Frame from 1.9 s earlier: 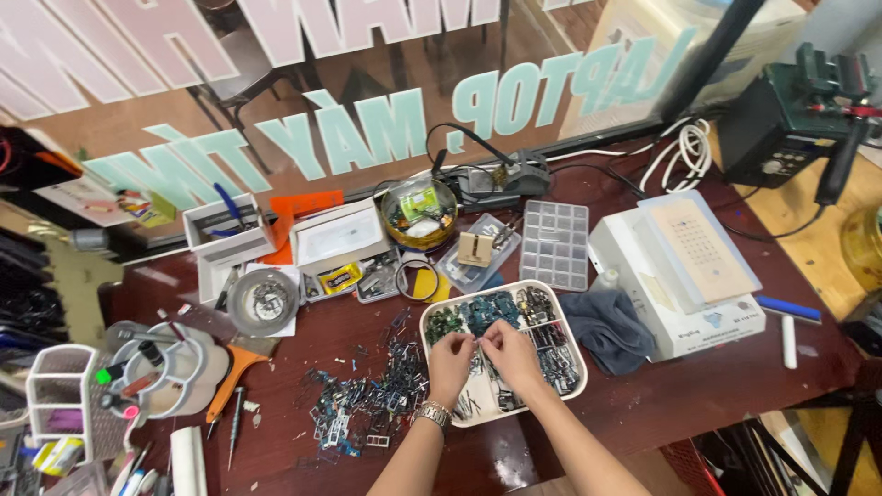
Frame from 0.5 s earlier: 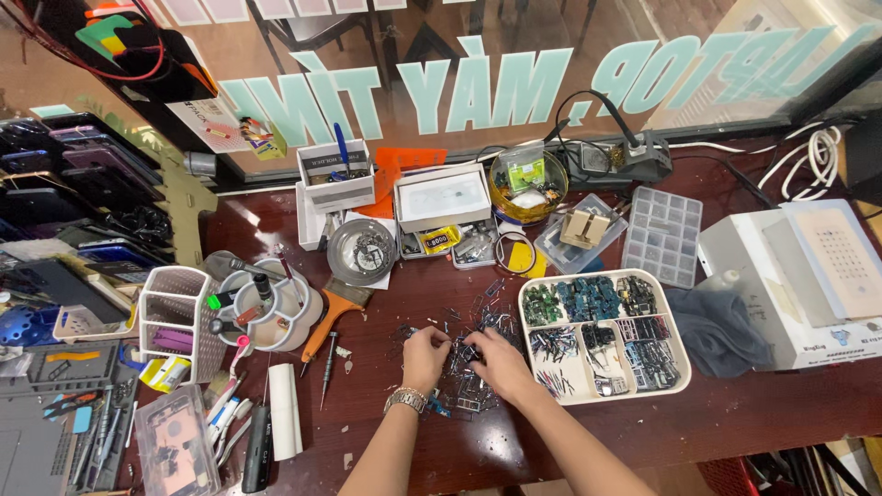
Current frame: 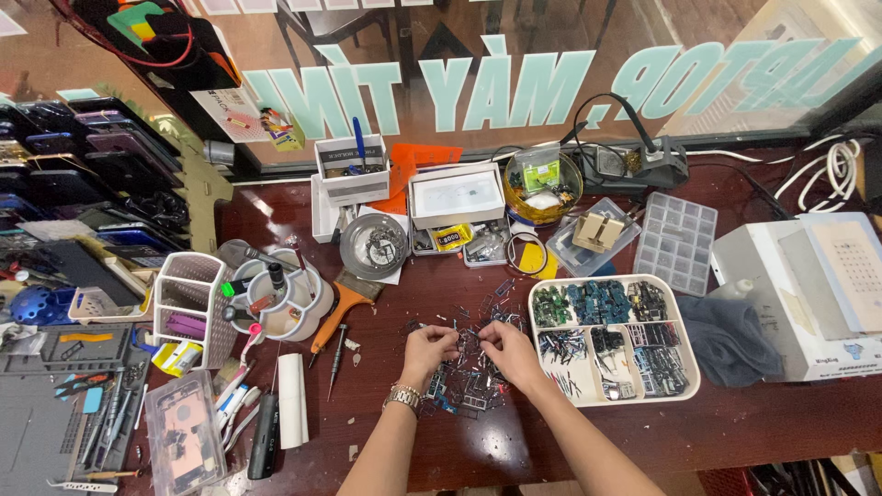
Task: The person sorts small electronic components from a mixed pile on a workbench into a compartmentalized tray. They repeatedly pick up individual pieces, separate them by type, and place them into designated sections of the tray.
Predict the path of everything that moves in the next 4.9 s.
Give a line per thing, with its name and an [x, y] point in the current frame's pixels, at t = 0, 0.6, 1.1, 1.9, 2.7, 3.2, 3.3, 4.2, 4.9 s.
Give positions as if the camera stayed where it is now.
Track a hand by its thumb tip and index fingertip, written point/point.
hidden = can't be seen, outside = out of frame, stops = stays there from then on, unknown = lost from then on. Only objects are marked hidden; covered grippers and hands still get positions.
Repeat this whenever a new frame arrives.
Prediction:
small black phone component: [469, 336] [485, 336] [595, 353] [670, 361] hidden hidden hidden hidden hidden
left hand: [455, 334]/[455, 334] [474, 339]/[474, 334] [571, 354]/[573, 344] [643, 359]/[638, 354] [506, 334]/[502, 331] [485, 348]/[475, 334] [474, 340]/[468, 333] [479, 355]/[472, 330] [467, 351]/[468, 336]
right hand: [482, 346]/[482, 336] [496, 341]/[495, 334] [603, 372]/[604, 367] [674, 366]/[674, 362] [541, 342]/[538, 333] [514, 349]/[506, 338] [517, 351]/[511, 340] [497, 356]/[497, 337] [483, 350]/[481, 336]

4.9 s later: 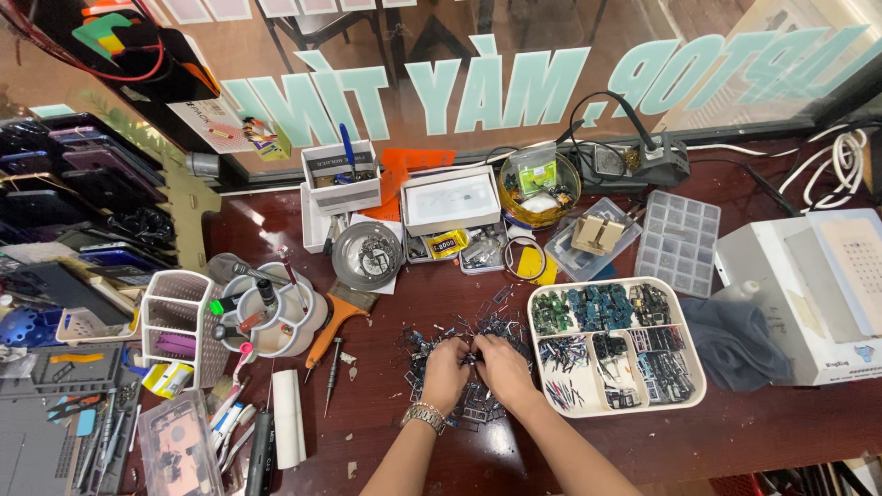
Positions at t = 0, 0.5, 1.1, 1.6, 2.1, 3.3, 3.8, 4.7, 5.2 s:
thin metal button strip: hidden [476, 349] [518, 345] [565, 337] hidden hidden hidden hidden hidden
small silver component: hidden hidden hidden hidden hidden [489, 352] [587, 357] [598, 345] hidden
left hand: [465, 366]/[465, 350] [464, 343]/[472, 338] [508, 348]/[513, 342] [556, 335]/[558, 343] [503, 332]/[509, 333] [481, 348]/[484, 348] [569, 355]/[571, 356] [588, 360]/[592, 354] [476, 362]/[475, 357]
right hand: [481, 365]/[478, 350] [478, 356]/[485, 351] [526, 351]/[522, 347] [583, 343]/[576, 338] [561, 345]/[562, 342] [500, 354]/[492, 355] [588, 360]/[593, 350] [607, 357]/[610, 344] [507, 383]/[497, 373]

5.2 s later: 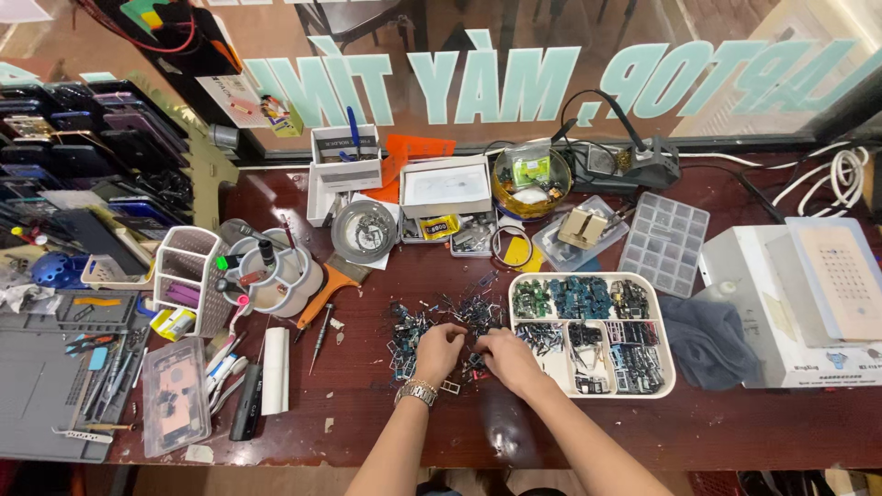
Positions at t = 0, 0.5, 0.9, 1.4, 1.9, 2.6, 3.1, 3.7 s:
small dark SIM tray: hidden [473, 345] [475, 336] [483, 328] [588, 344] [636, 363] hidden hidden
left hand: [461, 335]/[462, 332] [465, 352]/[464, 345] [468, 334]/[467, 334] [479, 331]/[480, 330] [581, 343]/[581, 336] [617, 365]/[628, 362] [515, 335]/[516, 331] [467, 311]/[465, 300]
right hand: [487, 357]/[479, 347] [479, 350]/[479, 344] [482, 340]/[479, 339] [486, 330]/[486, 325] [591, 352]/[595, 346] [640, 367]/[646, 359] [545, 340]/[548, 334] [482, 326]/[484, 308]

